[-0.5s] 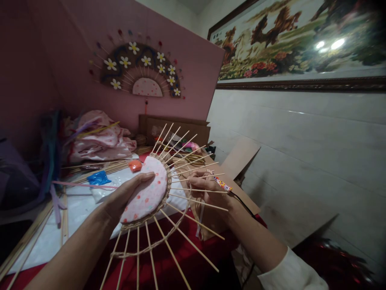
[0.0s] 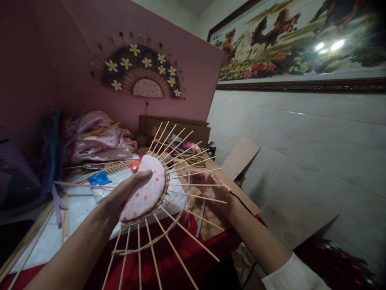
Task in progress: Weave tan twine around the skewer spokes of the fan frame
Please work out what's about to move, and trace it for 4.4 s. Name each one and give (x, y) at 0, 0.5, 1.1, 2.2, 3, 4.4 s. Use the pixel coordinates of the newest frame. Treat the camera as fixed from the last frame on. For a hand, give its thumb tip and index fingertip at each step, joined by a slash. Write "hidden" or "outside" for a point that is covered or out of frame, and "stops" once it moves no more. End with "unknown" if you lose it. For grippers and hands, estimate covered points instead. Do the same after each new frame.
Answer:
skewer fan frame with pink dotted center: (149, 192) (145, 187) (142, 183) (139, 187) (136, 189) (152, 206)
tan twine: (189, 185) (183, 177) (176, 171) (177, 170) (174, 174) hidden
left hand: (152, 176)/(159, 179) (146, 171)/(154, 172) (141, 169)/(150, 168) (139, 170)/(149, 170) (143, 174)/(148, 177) (156, 183)/(161, 187)
right hand: (207, 172)/(193, 173) (198, 165)/(201, 170) (181, 163)/(184, 165) (190, 165)/(190, 160) (201, 155)/(201, 152) unknown

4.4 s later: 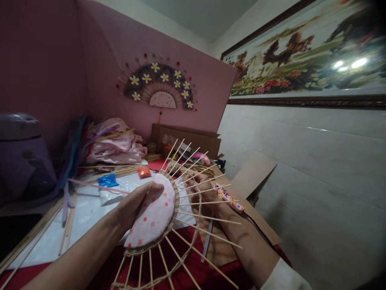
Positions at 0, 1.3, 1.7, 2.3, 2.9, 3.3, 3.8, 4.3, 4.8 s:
skewer fan frame with pink dotted center: (157, 214) (152, 228) (153, 230) (149, 230) (148, 226) (148, 225) (149, 232) (148, 239) (149, 239)
floral patterned hot glue gun: (224, 194) (224, 194) (224, 194) (224, 194) (225, 195) (237, 189) (264, 176) (211, 196) (209, 198)
tan twine: hidden hidden hidden hidden (190, 201) (190, 201) (192, 208) (194, 215) (194, 217)
left hand: (163, 190)/(168, 194) (159, 186)/(165, 183) (158, 187)/(167, 180) (158, 186)/(167, 177) (156, 185)/(164, 181) (155, 184)/(162, 179) (161, 189)/(170, 180) (164, 194)/(172, 187) (165, 194)/(174, 184)

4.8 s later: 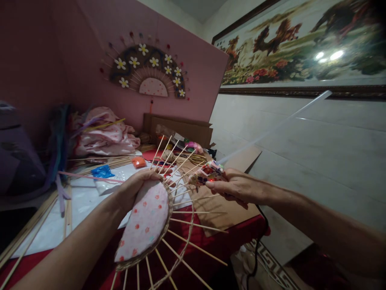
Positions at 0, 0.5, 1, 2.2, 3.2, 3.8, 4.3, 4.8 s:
floral patterned hot glue gun: (208, 172) (207, 172) (207, 172) (208, 172) (233, 149) (229, 170) (226, 164) (208, 174)
right hand: (206, 183)/(216, 194) (205, 182)/(215, 194) (205, 182)/(217, 195) (206, 181)/(217, 194) (222, 157)/(220, 168) (223, 176)/(229, 181) (219, 174)/(223, 185) (204, 185)/(215, 195)

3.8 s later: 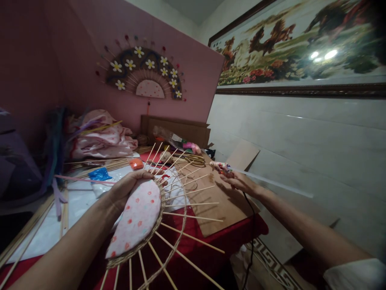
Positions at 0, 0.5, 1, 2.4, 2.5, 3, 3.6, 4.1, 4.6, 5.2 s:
floral patterned hot glue gun: (223, 170) (216, 166) (202, 176) (200, 175) (201, 175) (201, 175) (202, 174) (205, 171) (201, 174) (202, 174)
right hand: (219, 176)/(225, 181) (214, 174)/(219, 185) (199, 186)/(212, 195) (198, 185)/(210, 194) (198, 185)/(209, 194) (198, 185)/(209, 195) (199, 184)/(206, 194) (201, 180)/(206, 190) (198, 185)/(209, 195) (199, 185)/(210, 194)

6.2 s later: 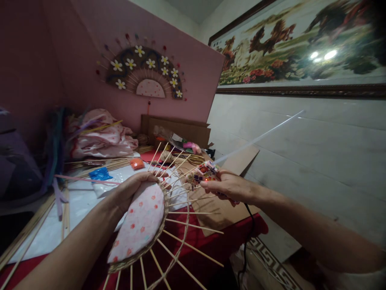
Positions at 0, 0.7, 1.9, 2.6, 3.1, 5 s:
skewer fan frame with pink dotted center: (145, 222) (145, 221) (134, 219) (134, 220) (134, 222) (134, 225)
floral patterned hot glue gun: (204, 172) (206, 163) (215, 178) stops
tan twine: (188, 197) (187, 197) (183, 189) (185, 188) (187, 191) hidden
left hand: (159, 182)/(165, 175) (159, 182)/(166, 174) (152, 177)/(163, 168) (153, 178)/(166, 170) (154, 179)/(167, 170) (157, 181)/(169, 169)
right hand: (201, 182)/(208, 193) (204, 171)/(207, 182) (200, 173)/(195, 169) (189, 176)/(192, 177) (184, 181)/(190, 179) unknown

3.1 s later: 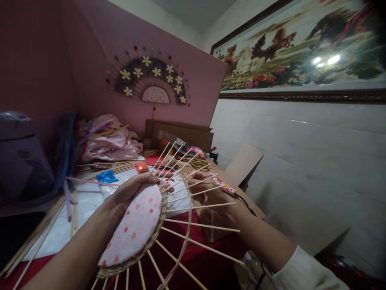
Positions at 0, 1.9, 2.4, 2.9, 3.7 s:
tan twine: (191, 195) hidden hidden (191, 201) (194, 205)
left hand: (159, 182)/(171, 174) (162, 184)/(174, 173) (161, 184)/(173, 173) (163, 186)/(173, 174) (166, 190)/(176, 176)

